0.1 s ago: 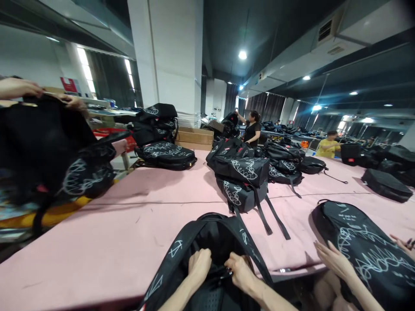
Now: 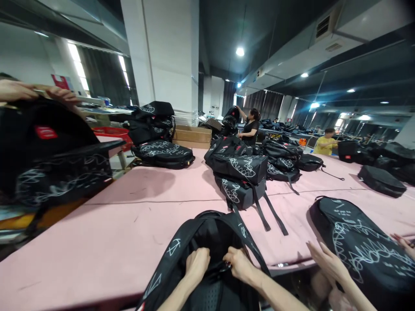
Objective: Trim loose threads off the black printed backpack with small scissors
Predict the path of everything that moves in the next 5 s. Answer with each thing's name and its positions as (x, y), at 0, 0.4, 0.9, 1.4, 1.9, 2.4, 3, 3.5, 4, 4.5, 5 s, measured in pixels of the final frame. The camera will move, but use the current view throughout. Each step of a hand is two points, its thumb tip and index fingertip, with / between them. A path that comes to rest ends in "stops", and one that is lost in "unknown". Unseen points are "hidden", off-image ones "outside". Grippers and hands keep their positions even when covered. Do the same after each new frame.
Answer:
black printed backpack: (211, 276) (210, 271) (207, 277) outside outside outside outside (203, 277) (199, 286) (201, 276) (201, 268)
small thread scissors: (224, 268) (224, 259) (220, 242) (218, 249) (214, 249) (215, 265) (218, 289) hidden hidden hidden hidden
left hand: (206, 256)/(207, 262) (206, 255)/(207, 261) (205, 254)/(208, 259) (204, 255)/(207, 261) (204, 256)/(207, 260) (197, 244)/(199, 246) (186, 281)/(195, 281) (191, 274)/(202, 272) (186, 278)/(200, 274) (187, 276)/(200, 273) (192, 271)/(199, 273)
right hand: (233, 264)/(225, 265) (233, 259)/(225, 261) (224, 243)/(222, 239) (220, 245)/(218, 244) (213, 248)/(211, 249) (222, 237)/(222, 229) (226, 276)/(216, 278) (214, 258)/(216, 248) (209, 260)/(210, 260) (209, 258)/(210, 259) (213, 251)/(212, 250)

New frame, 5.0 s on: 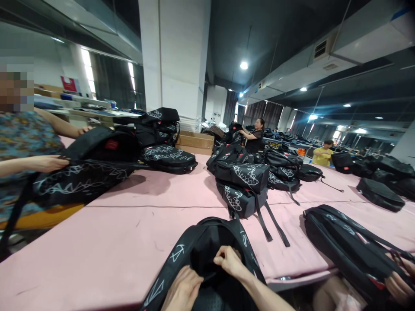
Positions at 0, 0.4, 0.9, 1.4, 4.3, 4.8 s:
black printed backpack: (206, 276) (210, 270) (212, 268) (212, 262) (214, 248) (214, 251)
left hand: (197, 280)/(204, 282) (204, 272)/(209, 273) (206, 271)/(207, 275) (204, 266)/(206, 270) unknown

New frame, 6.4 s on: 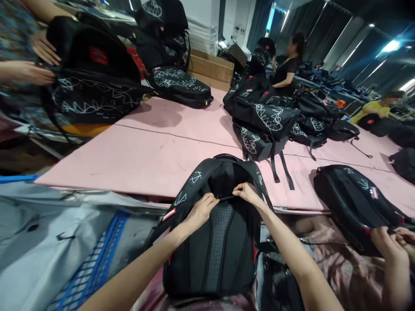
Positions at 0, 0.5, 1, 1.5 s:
left hand: (211, 205)/(221, 201) (211, 205)/(221, 201) (213, 204)/(221, 201) (219, 190)/(218, 194)

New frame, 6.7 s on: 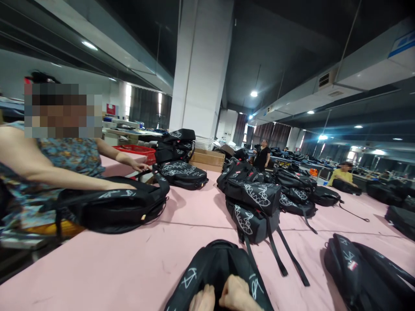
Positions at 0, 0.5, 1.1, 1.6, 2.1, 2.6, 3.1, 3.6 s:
black printed backpack: (218, 280) outside outside outside outside outside outside outside
left hand: (202, 301)/(213, 287) (204, 304)/(210, 301) (205, 302)/(210, 299) (205, 301)/(210, 299) (203, 285)/(210, 280) (205, 301)/(210, 290) outside outside
right hand: (227, 300)/(224, 297) (224, 305)/(226, 307) (222, 300)/(223, 300) (222, 298)/(224, 297) (231, 283)/(228, 283) outside outside outside

